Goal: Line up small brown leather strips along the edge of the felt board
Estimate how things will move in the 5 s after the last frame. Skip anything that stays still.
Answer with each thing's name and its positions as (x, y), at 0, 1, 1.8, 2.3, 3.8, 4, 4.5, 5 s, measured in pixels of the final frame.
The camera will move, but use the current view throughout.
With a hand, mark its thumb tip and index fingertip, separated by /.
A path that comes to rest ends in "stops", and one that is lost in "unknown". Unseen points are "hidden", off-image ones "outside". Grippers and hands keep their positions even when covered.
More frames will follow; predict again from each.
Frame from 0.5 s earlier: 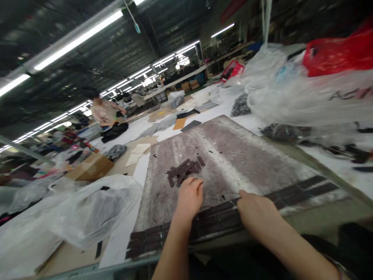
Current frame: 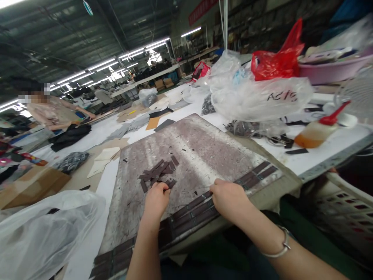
small brown leather strip: (170, 186) (222, 180) (221, 184) (220, 185) (225, 182) stops
small brown leather strip: hidden hidden hidden hidden (165, 183) (188, 180) (242, 169) (237, 174)
left hand: (167, 190)/(167, 190) (206, 191)/(213, 188) (212, 200)/(220, 188) (214, 199)/(222, 186) (164, 185)/(162, 187) (183, 185)/(184, 185) (225, 196)/(228, 185) (233, 200)/(232, 187)
right hand: (216, 192)/(215, 197) (225, 173)/(223, 172) (227, 176)/(225, 178) (227, 176)/(225, 177) (232, 180)/(230, 183) (219, 177)/(216, 169) (248, 163)/(241, 163) (244, 166)/(239, 167)

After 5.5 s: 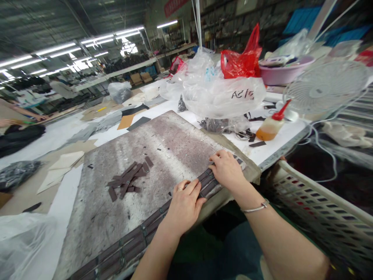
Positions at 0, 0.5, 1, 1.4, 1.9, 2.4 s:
small brown leather strip: (206, 173) (212, 167) stops
small brown leather strip: hidden hidden (127, 189) (147, 179) (221, 152) (227, 151)
left hand: (203, 199)/(202, 184) (143, 185)/(143, 179) (124, 194)/(123, 194) (147, 185)/(144, 184) (196, 192)/(197, 179) (201, 194)/(200, 183)
right hand: (210, 165)/(211, 163) (207, 169)/(212, 176) (209, 169)/(212, 175) (184, 180)/(183, 166) (222, 151)/(221, 146) (225, 151)/(225, 148)

